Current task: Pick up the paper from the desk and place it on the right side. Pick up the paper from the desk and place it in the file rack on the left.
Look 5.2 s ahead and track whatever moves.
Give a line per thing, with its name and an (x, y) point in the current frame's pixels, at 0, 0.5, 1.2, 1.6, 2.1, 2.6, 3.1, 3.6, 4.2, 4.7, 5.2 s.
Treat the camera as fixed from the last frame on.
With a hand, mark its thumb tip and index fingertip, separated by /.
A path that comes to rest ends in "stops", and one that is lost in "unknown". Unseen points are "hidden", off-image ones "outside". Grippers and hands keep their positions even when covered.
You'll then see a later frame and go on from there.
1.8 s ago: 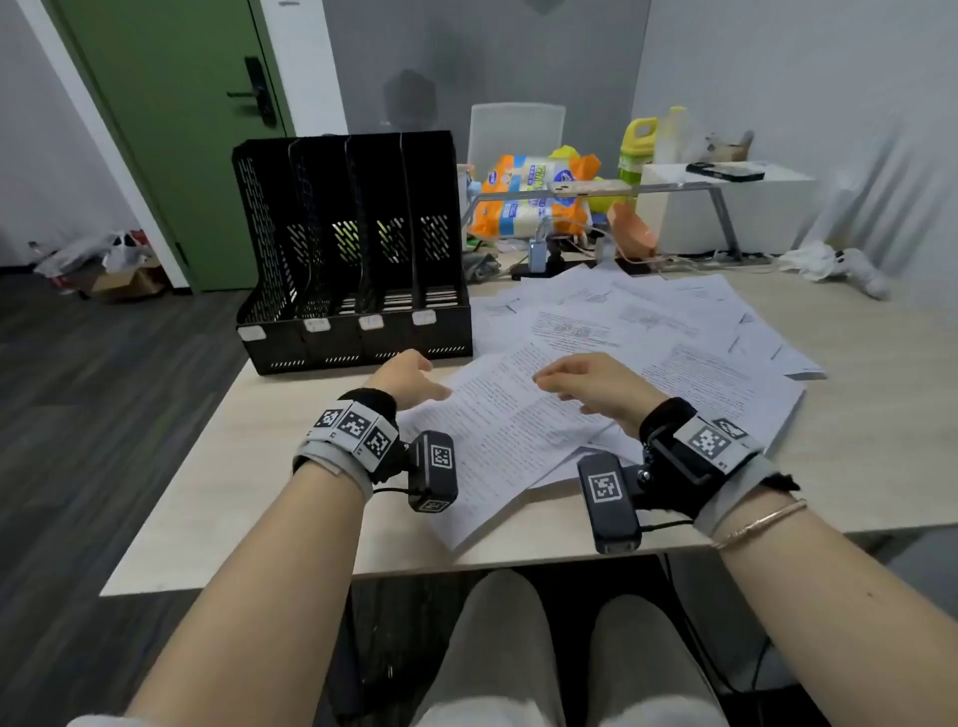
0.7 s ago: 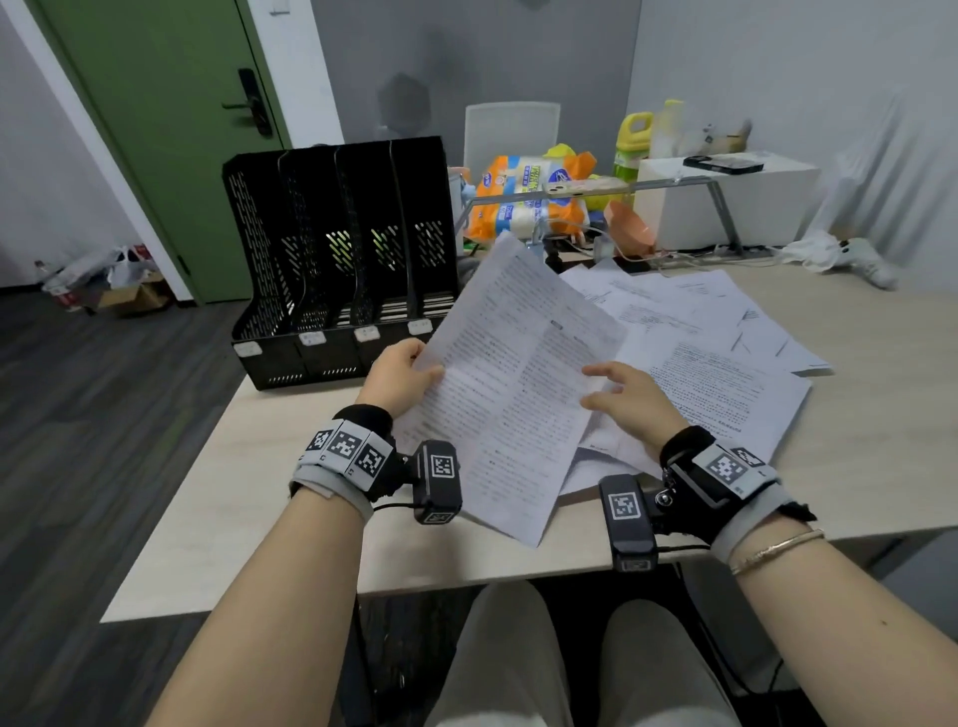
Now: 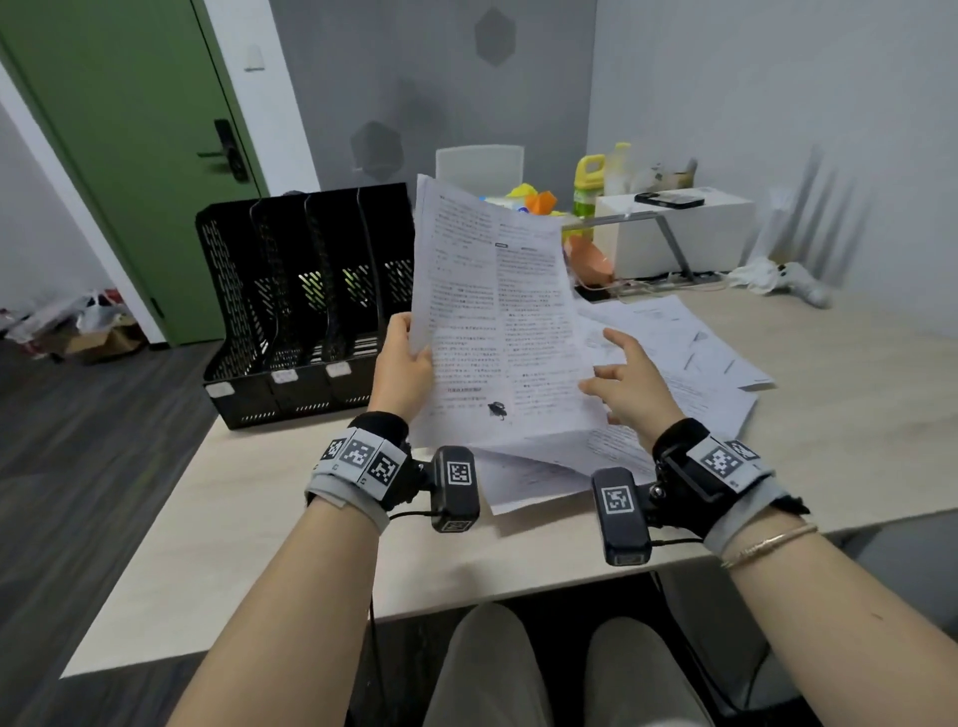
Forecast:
two-column printed sheet with small picture: (497, 318) (622, 311) (803, 329) (898, 393) (926, 397) outside outside stops
printed sheet with dense paragraphs: (681, 408) (681, 408) (681, 408) (681, 408) (681, 408) (681, 408) (681, 408) (681, 408) (681, 408) (673, 412) (713, 401)
left hand: (435, 342)/(430, 319) (542, 348)/(563, 310) (789, 369)/(778, 324) (834, 433)/(798, 381) (818, 451)/(779, 413) (837, 455)/(774, 410) (844, 399)/(804, 394) (703, 343)/(700, 378) (618, 404)/(605, 412) (628, 437)/(604, 442) (621, 425)/(589, 415)
right hand: (582, 382)/(602, 330) (727, 372)/(732, 341) (846, 389)/(828, 386) (927, 452)/(912, 436) (870, 469)/(893, 445) outside (954, 441)/outside (774, 418)/(769, 407) (706, 460)/(709, 426) (719, 418)/(749, 388) (787, 401)/(784, 402)

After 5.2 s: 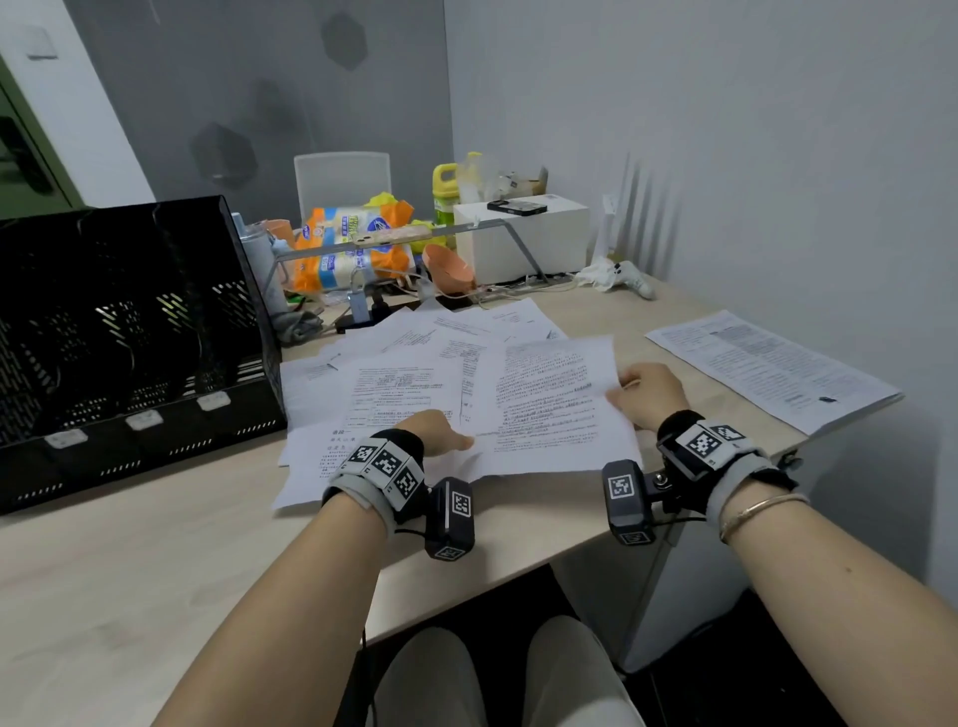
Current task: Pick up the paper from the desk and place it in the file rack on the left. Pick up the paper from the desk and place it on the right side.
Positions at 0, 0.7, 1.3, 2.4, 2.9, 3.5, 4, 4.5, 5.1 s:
printed sheet with dense paragraphs: (548, 402) (523, 278) (344, 334) (105, 527) (55, 590) outside stops
printed sheet with table and heading: (374, 412) (374, 412) (374, 412) (374, 412) (374, 412) (374, 412) (374, 412) (424, 412) (448, 407)
left hand: (471, 436)/(444, 429) (445, 339)/(431, 312) (256, 381)/(238, 332) (34, 588)/(13, 564) (122, 603)/(59, 596) (186, 506)/(155, 473) (315, 483)/(293, 463) (368, 471)/(353, 445) (375, 470)/(372, 431)
right hand: (612, 392)/(611, 393) (599, 319)/(601, 308) (430, 367)/(441, 315) (174, 529)/(169, 503) (134, 584)/(147, 537) (217, 470)/(215, 452) (398, 423)/(396, 408) (484, 451)/(497, 425) (511, 427)/(516, 410)

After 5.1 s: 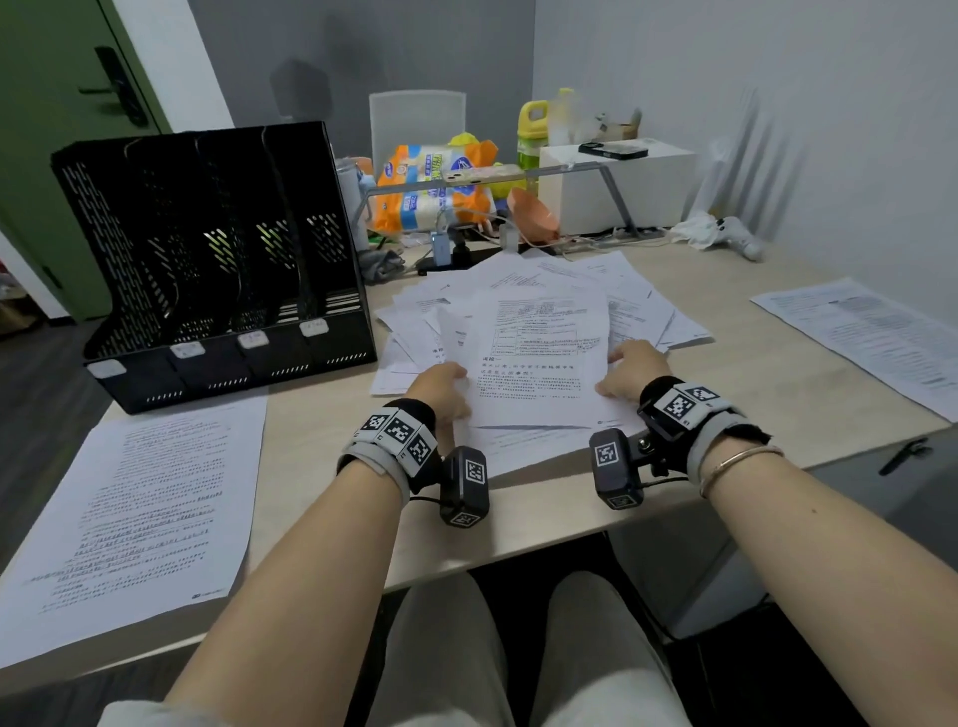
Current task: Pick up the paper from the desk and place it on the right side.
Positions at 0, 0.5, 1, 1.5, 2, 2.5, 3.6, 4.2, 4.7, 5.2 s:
printed sheet with table and heading: (539, 357) (536, 291) (501, 252) (399, 315) (368, 376) (370, 436) (322, 447) stops
printed sheet with sparse text: hidden hidden hidden hidden (516, 347) (516, 347) (516, 347) (532, 347) (492, 282) (484, 289)
left hand: (465, 411)/(461, 374) (468, 380)/(427, 348) (422, 323)/(387, 283) (286, 397)/(311, 348) (249, 457)/(217, 427) (294, 485)/(254, 468) (495, 391)/(481, 407) (508, 405)/(484, 411) (445, 354)/(420, 319) (406, 355)/(428, 336)
right hand: (605, 383)/(609, 367) (618, 319)/(618, 321) (595, 296)/(594, 294) (485, 357)/(487, 339) (437, 397)/(430, 359) (411, 453)/(419, 417) (605, 391)/(637, 368) (639, 360)/(635, 358) (612, 322)/(603, 310) (588, 330)/(590, 305)

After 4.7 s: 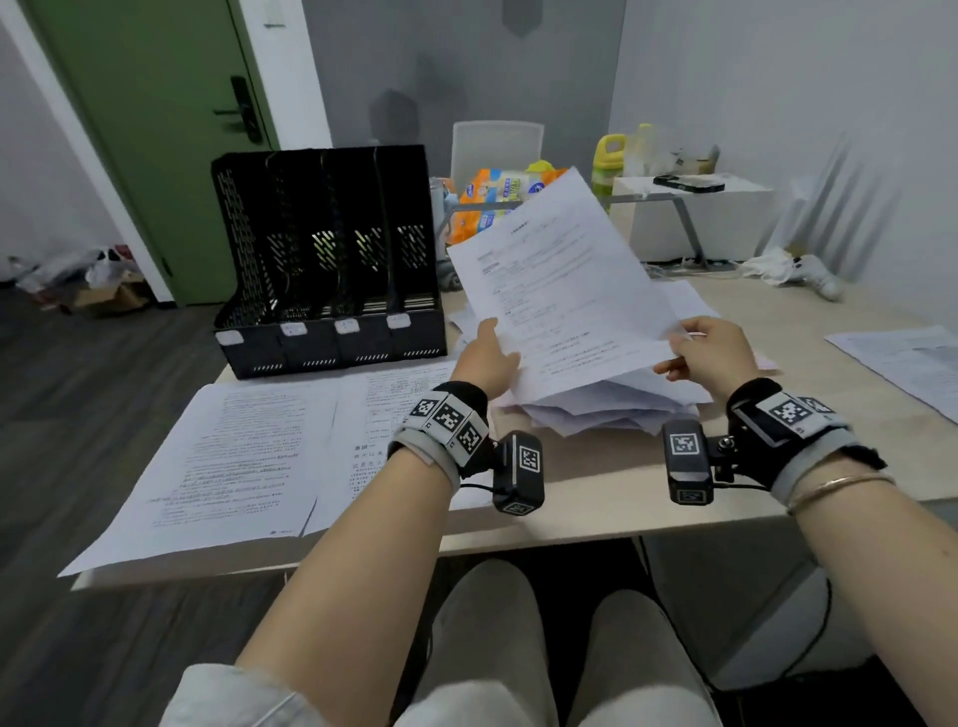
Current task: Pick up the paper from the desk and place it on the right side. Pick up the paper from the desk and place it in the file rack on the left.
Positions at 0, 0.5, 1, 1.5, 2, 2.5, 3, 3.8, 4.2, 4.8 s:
printed sheet with sparse text: (566, 292) (557, 298) (690, 281) (846, 319) (942, 382) (909, 395) (890, 392) stops
printed sheet with table and heading: hidden hidden hidden (657, 344) (657, 344) (657, 344) (657, 344) (657, 344) (635, 350) (669, 361)
left hand: (516, 352)/(496, 319) (482, 349)/(502, 335) (618, 332)/(634, 320) (781, 374)/(780, 353) (863, 419)/(846, 395) (860, 436)/(844, 422) (773, 387)/(765, 375) (595, 351)/(585, 344) (567, 326)/(546, 340) (606, 387)/(610, 381)
right hand: (677, 339)/(668, 328) (653, 345)/(656, 322) (729, 361)/(719, 362) (887, 395)/(874, 382) outside (957, 452)/outside (859, 394)/(867, 395) (657, 403)/(654, 388) (715, 360)/(679, 362) (761, 371)/(747, 379)

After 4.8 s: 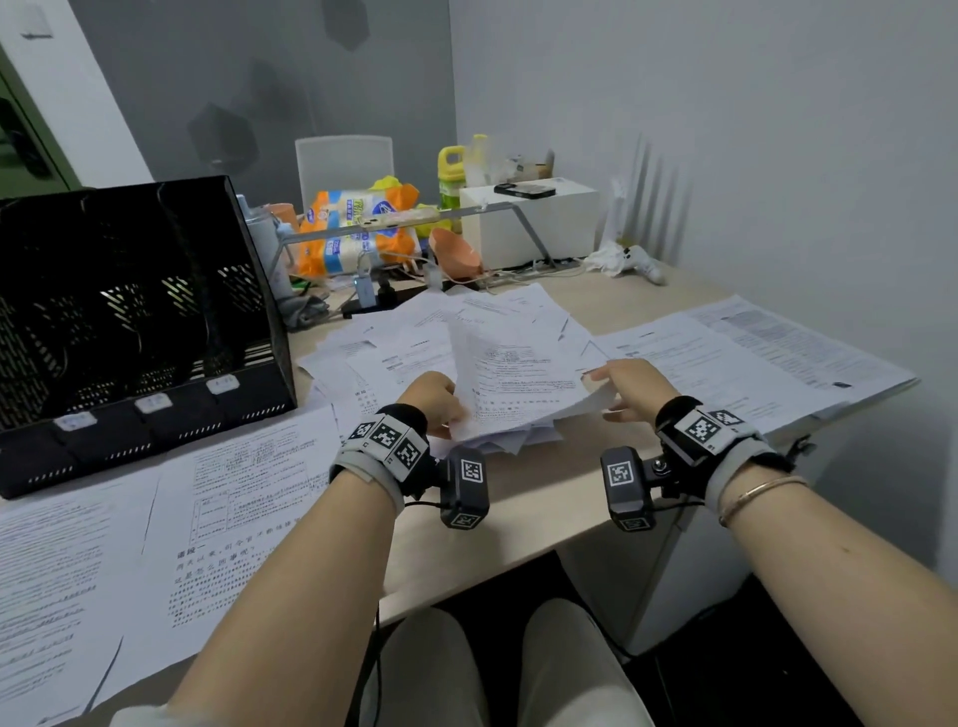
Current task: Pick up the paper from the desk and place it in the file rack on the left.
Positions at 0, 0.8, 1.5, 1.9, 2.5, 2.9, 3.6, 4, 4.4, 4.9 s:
printed sheet with table and heading: (521, 375) (514, 323) (411, 319) (317, 333) (234, 429) (276, 492) (285, 496) (274, 507) stops
left hand: (462, 415)/(465, 408) (448, 349)/(444, 347) (343, 376)/(324, 365) (216, 402)/(207, 377) (89, 529)/(111, 508) (108, 575)/(106, 542) (216, 536)/(206, 515) (246, 457)/(232, 430) (331, 394)/(321, 378) (409, 416)/(387, 400)
right hand: (599, 371)/(591, 379) (596, 361)/(588, 349) (499, 363)/(500, 336) (410, 378)/(411, 348) (312, 454)/(318, 418) (344, 512)/(357, 489) (333, 476)/(344, 465) (358, 430)/(355, 424) (438, 387)/(445, 378) (484, 415)/(518, 378)

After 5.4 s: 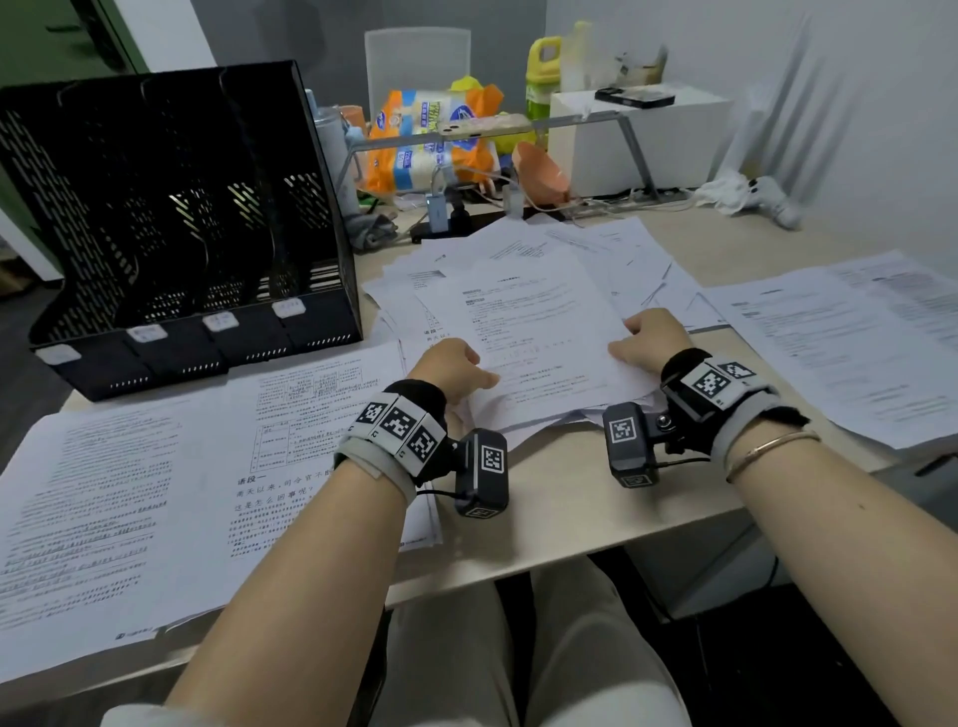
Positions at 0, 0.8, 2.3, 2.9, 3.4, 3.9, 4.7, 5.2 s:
printed sheet with sparse text: (539, 333) (523, 236) (890, 265) (878, 334) (865, 349) stops
printed sheet with dense paragraphs: hidden hidden (537, 319) (537, 319) (537, 319) (537, 319) (537, 319) (551, 338)
left hand: (497, 374)/(475, 359) (443, 297)/(446, 287) (825, 322)/(791, 256) (830, 395)/(845, 380) (843, 391)/(851, 382) (725, 305)/(729, 289) (498, 363)/(465, 331) (482, 351)/(495, 332)
right hand: (621, 346)/(616, 347) (617, 271)/(609, 263) outside outside (934, 402)/outside (797, 324)/(814, 309) (589, 363)/(617, 339) (612, 361)/(614, 319)

